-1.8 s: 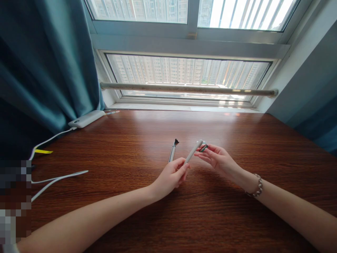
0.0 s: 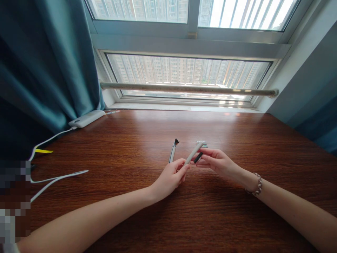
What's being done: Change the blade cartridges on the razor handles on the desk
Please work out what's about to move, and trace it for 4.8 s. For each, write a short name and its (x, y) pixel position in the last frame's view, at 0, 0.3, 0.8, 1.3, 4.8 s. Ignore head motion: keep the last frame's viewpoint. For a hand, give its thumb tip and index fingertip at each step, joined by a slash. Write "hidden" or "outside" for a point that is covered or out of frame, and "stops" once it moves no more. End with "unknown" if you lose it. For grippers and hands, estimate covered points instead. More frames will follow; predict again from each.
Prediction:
white toothbrush: (186, 164) (187, 164) (187, 165) (190, 168) (199, 174)
left hand: (190, 165)/(191, 171) (191, 166)/(191, 172) (192, 168)/(191, 174) (193, 171)/(190, 180) outside
right hand: (203, 158)/(195, 153) (201, 163)/(194, 155) (200, 160)/(196, 154) (202, 158)/(200, 145) (206, 151)/(202, 156)

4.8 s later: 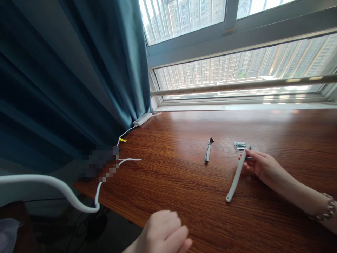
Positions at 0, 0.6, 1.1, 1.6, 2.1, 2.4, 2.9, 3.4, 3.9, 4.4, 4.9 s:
white toothbrush: (238, 174) (225, 165) (226, 163) (226, 160) (224, 159) (225, 159) (224, 157) (227, 158) (222, 147) (227, 149) (227, 155)
black and green razor blade cartridge: hidden (249, 151) (249, 149) (247, 148) (247, 146) (242, 150) (240, 154) (242, 154) (249, 146) (251, 146) (243, 153)
left hand: (181, 245)/(183, 246) (239, 155)/(239, 151) (236, 149)/(242, 157) (237, 148)/(239, 155) (234, 146)/(236, 153) (237, 147)/(236, 154) (236, 146)/(232, 153) (239, 147)/(240, 155) (233, 144)/(233, 150) (237, 147)/(237, 153) (244, 151)/(243, 157)
right hand: (246, 152)/(242, 156) (248, 151)/(241, 149) (250, 150)/(241, 147) (252, 150)/(244, 142) (256, 147)/(247, 139) (247, 154)/(240, 144) (243, 161)/(237, 149) (243, 163)/(239, 148) (250, 153)/(245, 140) (250, 152)/(246, 140) (244, 162)/(239, 147)

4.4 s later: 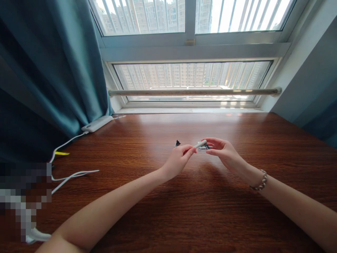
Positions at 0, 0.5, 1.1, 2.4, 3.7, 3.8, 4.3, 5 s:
white toothbrush: (189, 151) (187, 158) (187, 154) (185, 160) (185, 159) (187, 161) (189, 158) (189, 156)
black and green razor blade cartridge: (207, 146) (200, 154) (200, 151) (199, 154) (205, 142) (204, 144) (202, 150) (206, 146)
right hand: (206, 152)/(204, 140) (201, 162)/(198, 148) (202, 157)/(197, 147) (201, 159)/(195, 149) (209, 145)/(203, 140) (208, 147)/(202, 141) (203, 156)/(200, 149) (207, 151)/(203, 145)

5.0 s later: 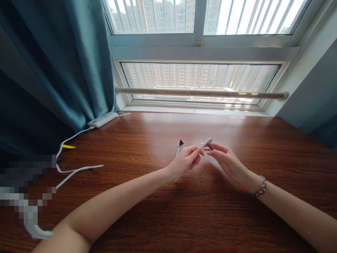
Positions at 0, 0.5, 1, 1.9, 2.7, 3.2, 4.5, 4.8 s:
white toothbrush: (193, 156) (192, 156) (190, 160) (194, 156) (193, 156) (194, 155) (190, 164) (189, 163)
black and green razor blade cartridge: (210, 147) (212, 144) (207, 147) (207, 152) (208, 151) (212, 147) (206, 153) (202, 154)
left hand: (202, 149)/(205, 156) (201, 149)/(202, 156) (199, 145)/(203, 153) (206, 156)/(206, 157) (203, 153)/(202, 159) (204, 154)/(204, 159) (202, 154)/(200, 158) (200, 152)/(197, 155)
right hand: (211, 152)/(207, 146) (215, 147)/(209, 143) (209, 154)/(205, 143) (209, 153)/(205, 148) (212, 152)/(207, 146) (214, 145)/(212, 144) (207, 155)/(208, 153) (206, 156)/(206, 153)

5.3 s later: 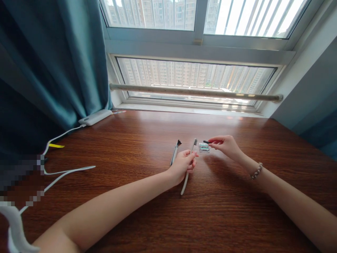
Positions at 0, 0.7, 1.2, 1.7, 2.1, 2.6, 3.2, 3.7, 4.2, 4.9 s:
white toothbrush: (189, 167) (190, 168) (190, 168) (190, 168) (190, 168) (186, 163) stops
black and green razor blade cartridge: (207, 142) (203, 142) (203, 141) (202, 142) (202, 142) (194, 150) (195, 148) (198, 141) (203, 142) (201, 143)
left hand: (198, 151)/(198, 156) (198, 152)/(199, 157) (198, 152)/(199, 157) (198, 152)/(199, 157) (198, 152)/(199, 157) (195, 148)/(194, 151) stops
right hand: (209, 145)/(208, 142) (205, 143)/(204, 141) (205, 143)/(203, 141) (205, 142)/(203, 142) (205, 142)/(205, 142) (199, 149)/(197, 148) (200, 148)/(198, 147) (204, 143)/(202, 141) (208, 142)/(207, 142) (207, 142)/(205, 142)

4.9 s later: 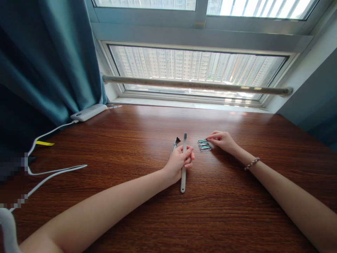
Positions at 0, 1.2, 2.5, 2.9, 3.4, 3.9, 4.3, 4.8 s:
white toothbrush: (184, 163) (185, 164) (186, 166) (186, 166) (185, 163) (234, 146) (263, 149) (263, 149)
black and green razor blade cartridge: (202, 141) (202, 142) (204, 150) (205, 151) (207, 152) (207, 152) hidden hidden
clear plastic tray of cartridges: (204, 145) (205, 147) (207, 156) (208, 157) stops
left hand: (194, 147)/(192, 150) (194, 148)/(197, 150) (196, 150)/(198, 152) (197, 150)/(198, 153) (191, 145)/(196, 151) (215, 147)/(217, 146) (211, 158)/(210, 158) (213, 162)/(212, 160)
right hand: (209, 140)/(206, 139) (206, 141)/(203, 143) (205, 148)/(205, 149) (206, 149)/(206, 151) (207, 140)/(205, 142) (233, 153)/(228, 154) (260, 149)/(255, 153) (260, 149)/(254, 152)

